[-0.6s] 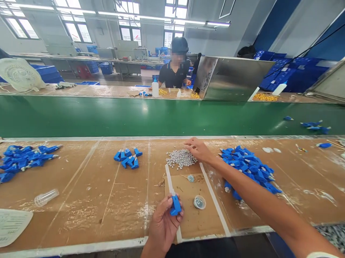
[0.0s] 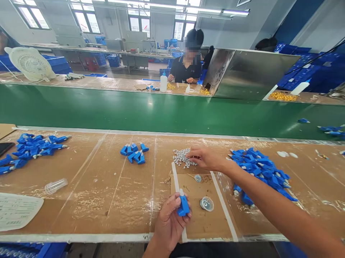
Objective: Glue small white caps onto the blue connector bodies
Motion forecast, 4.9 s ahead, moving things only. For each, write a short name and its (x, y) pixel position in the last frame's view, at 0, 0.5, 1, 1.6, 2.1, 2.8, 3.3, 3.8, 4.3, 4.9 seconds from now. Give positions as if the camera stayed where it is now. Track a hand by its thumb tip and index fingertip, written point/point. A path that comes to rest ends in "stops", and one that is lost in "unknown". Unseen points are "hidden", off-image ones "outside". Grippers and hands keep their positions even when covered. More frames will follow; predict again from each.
blue connector body: (183, 205) (185, 206) (184, 202) (213, 208) (212, 209) (209, 209) (209, 208) (208, 209) (212, 216) (197, 210)
small white cap: hidden hidden hidden (232, 204) (230, 206) (216, 203) hidden hidden hidden hidden
left hand: (181, 199)/(184, 197) (180, 198)/(182, 195) (183, 196)/(185, 192) (216, 202)/(218, 198) (214, 204)/(217, 200) (207, 204)/(213, 202) (207, 205)/(211, 199) (208, 207)/(210, 201) (211, 211)/(219, 208) (199, 207)/(210, 207)
right hand: (189, 159)/(185, 159) (182, 168)/(185, 171) (207, 168)/(204, 169) (236, 204)/(229, 202) (235, 206)/(229, 206) (218, 204)/(217, 207) (215, 204)/(212, 204) (214, 207)/(216, 207) (216, 211)/(207, 198) (231, 210)/(208, 194)

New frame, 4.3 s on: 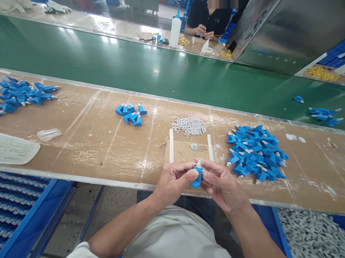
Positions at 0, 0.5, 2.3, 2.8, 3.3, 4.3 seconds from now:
blue connector body: (197, 176) (185, 170) (118, 115) stops
blue connector body: hidden hidden hidden hidden (200, 176) (182, 155)
left hand: (198, 171)/(206, 170) (186, 166)/(197, 168) (178, 173)/(183, 169) unknown
right hand: (202, 172)/(195, 161) (220, 172)/(198, 157) (244, 114)/(244, 111) unknown

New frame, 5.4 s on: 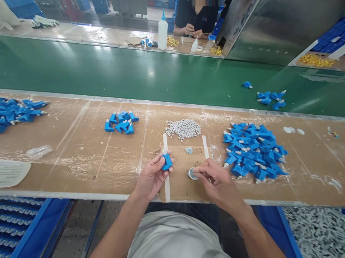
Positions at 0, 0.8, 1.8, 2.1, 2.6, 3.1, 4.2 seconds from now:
blue connector body: (167, 161) (194, 175) (192, 175) (184, 173) (167, 176) (164, 176) (170, 176)
thin wooden glue stick: (195, 173) (205, 167) (200, 168) (207, 164) (200, 152) (180, 150) hidden
left hand: (166, 159)/(170, 152) (191, 169)/(199, 173) (190, 170)/(196, 173) (182, 167)/(185, 171) (166, 169)/(168, 168) (163, 169)/(165, 169) (168, 169)/(171, 167)
right hand: (198, 173)/(192, 174) (217, 168)/(216, 165) (207, 171)/(203, 170) (212, 167)/(210, 167) (205, 152)/(203, 151) (186, 138)/(181, 142) (210, 155)/(204, 153)

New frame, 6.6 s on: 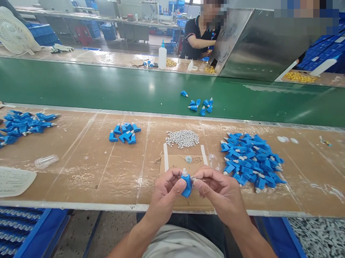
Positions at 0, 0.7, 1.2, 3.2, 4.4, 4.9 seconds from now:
bunch of blue connector bodies: (201, 106) (201, 106) (201, 106) (201, 106) (154, 90) (160, 89)
left hand: (184, 180)/(188, 180) (185, 180)/(188, 179) (190, 182)/(193, 184) (151, 92)/(149, 89) (153, 112)/(155, 102) (155, 110)/(156, 101)
right hand: (195, 182)/(194, 181) (191, 182)/(189, 182) (196, 185)/(193, 175) (188, 122)/(186, 127) (155, 101)/(156, 98) (158, 96)/(158, 95)

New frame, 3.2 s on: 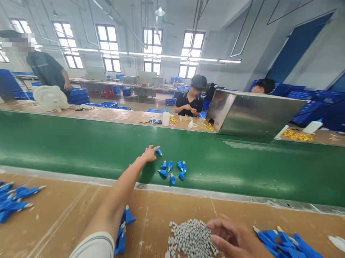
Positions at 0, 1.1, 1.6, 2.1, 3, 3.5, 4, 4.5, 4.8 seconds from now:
bunch of blue connector bodies: (172, 171) (164, 170) (169, 169) (234, 183) outside outside outside outside hidden
left hand: (159, 155)/(158, 151) (160, 182)/(163, 167) (164, 183)/(165, 168) unknown
right hand: (212, 235)/(208, 235) (164, 168)/(165, 162) (167, 166)/(167, 162) (229, 195)/(228, 165) outside outside outside outside outside

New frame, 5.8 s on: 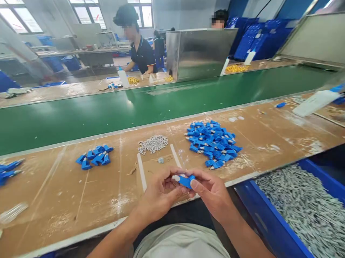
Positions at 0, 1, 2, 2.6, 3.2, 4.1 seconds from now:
blue connector body: (185, 181) (148, 184) (150, 186) (160, 186) (160, 187) (160, 190)
thin wooden glue stick: hidden (168, 177) (169, 181) (161, 175) (159, 176) (156, 181)
left hand: (186, 189)/(186, 178) (146, 182)/(147, 175) (145, 182)/(150, 179) (153, 180)/(161, 182) (152, 180)/(160, 184) (153, 183)/(160, 185)
right hand: (189, 182)/(183, 176) (169, 179)/(170, 177) (171, 177)/(172, 181) (168, 172)/(166, 173) (164, 174)/(163, 174) (164, 181)/(159, 183)

